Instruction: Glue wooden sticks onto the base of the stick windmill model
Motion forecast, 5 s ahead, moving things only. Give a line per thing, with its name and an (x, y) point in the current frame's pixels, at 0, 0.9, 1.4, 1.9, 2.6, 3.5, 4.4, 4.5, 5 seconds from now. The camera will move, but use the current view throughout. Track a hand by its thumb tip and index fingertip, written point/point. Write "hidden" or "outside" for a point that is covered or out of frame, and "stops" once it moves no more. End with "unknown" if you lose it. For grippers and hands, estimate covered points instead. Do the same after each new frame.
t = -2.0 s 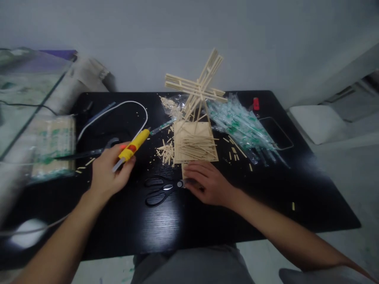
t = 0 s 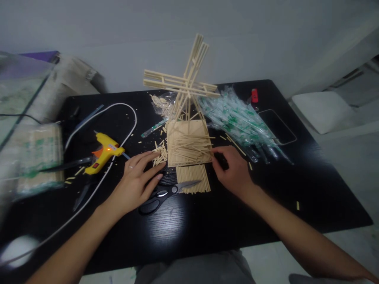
left hand: (158, 175)/(166, 164) (162, 180)/(170, 167) (167, 192)/(172, 179) (181, 197)/(186, 182) (181, 195)/(185, 180) (184, 195)/(188, 178) stops
right hand: (215, 157)/(210, 153) (215, 158)/(211, 156) (214, 171)/(208, 168) (203, 191)/(199, 179) (201, 192)/(200, 181) (199, 193)/(199, 179) (191, 194)/(184, 178) stops

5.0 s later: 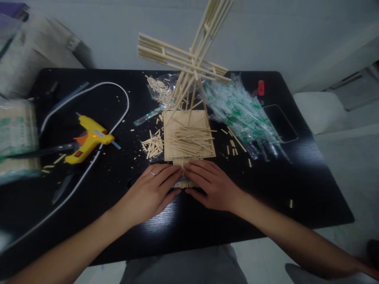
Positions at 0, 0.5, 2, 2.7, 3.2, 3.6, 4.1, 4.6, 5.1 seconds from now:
yellow hot glue gun: (92, 136) (92, 136) (92, 136) (92, 136) (92, 136) (92, 136) (93, 135) (90, 128) (101, 141)
left hand: (178, 189)/(186, 172) (178, 189)/(185, 172) (178, 189)/(185, 172) (178, 189)/(185, 173) (167, 184)/(174, 171) (95, 147)/(78, 131) (103, 144)/(88, 137) (102, 142)/(86, 132) (114, 151)/(121, 149)
right hand: (187, 190)/(180, 172) (196, 189)/(201, 183) (204, 187)/(199, 181) (199, 189)/(198, 180) (199, 188)/(200, 179) stops

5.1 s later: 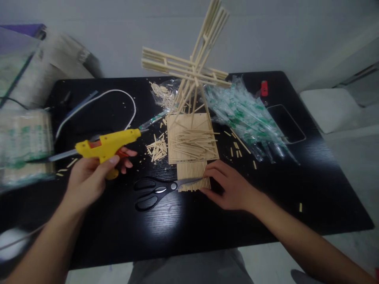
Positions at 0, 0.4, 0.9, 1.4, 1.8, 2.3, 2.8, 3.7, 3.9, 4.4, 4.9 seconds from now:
yellow hot glue gun: (110, 146) (132, 163) (146, 168) (150, 167) (152, 167) stops
left hand: (121, 155)/(128, 153) (138, 170)/(140, 169) (146, 174)/(146, 174) (150, 175)/(149, 174) (150, 176)/(151, 174) (152, 178)/(152, 176) stops
right hand: (202, 188)/(203, 179) (202, 188)/(203, 179) (188, 206)/(181, 196) (184, 198)/(177, 187) (184, 198)/(177, 185) (186, 195)/(176, 184) (186, 194)/(176, 185) unknown

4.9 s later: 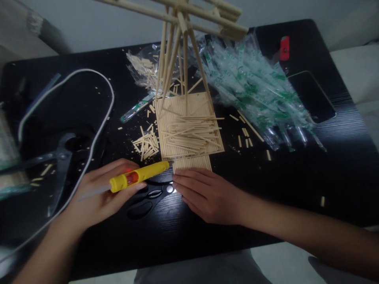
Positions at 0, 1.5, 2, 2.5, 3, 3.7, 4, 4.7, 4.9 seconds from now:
left hand: (141, 184)/(143, 180) (139, 188)/(141, 183) (138, 187)/(143, 186) (141, 187)/(142, 187) (142, 185)/(139, 190) (143, 187)/(137, 189) (143, 186)/(136, 189) (143, 187)/(142, 187) (144, 186)/(144, 182)

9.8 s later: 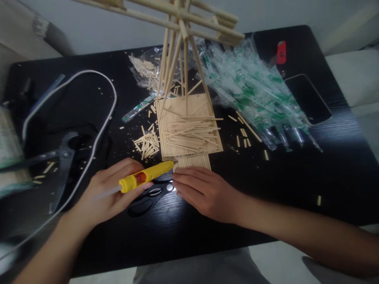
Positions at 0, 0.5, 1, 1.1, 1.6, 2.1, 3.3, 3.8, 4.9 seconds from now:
yellow hot glue gun: (145, 175) (145, 174) (140, 176) (130, 175) (62, 143) (70, 149) (71, 155) stops
left hand: (149, 185)/(148, 184) (149, 183)/(148, 183) (144, 182)/(144, 180) (138, 180)/(137, 175) (75, 153)/(63, 144) (74, 162)/(65, 148) (173, 193)/(180, 179) (174, 192)/(181, 178) (174, 191)/(181, 176)
right hand: (180, 191)/(170, 186) (180, 192)/(171, 186) (180, 191)/(171, 186) (180, 191)/(172, 186) (178, 197)/(172, 185) (184, 196)/(176, 183) (185, 191)/(177, 176) stops

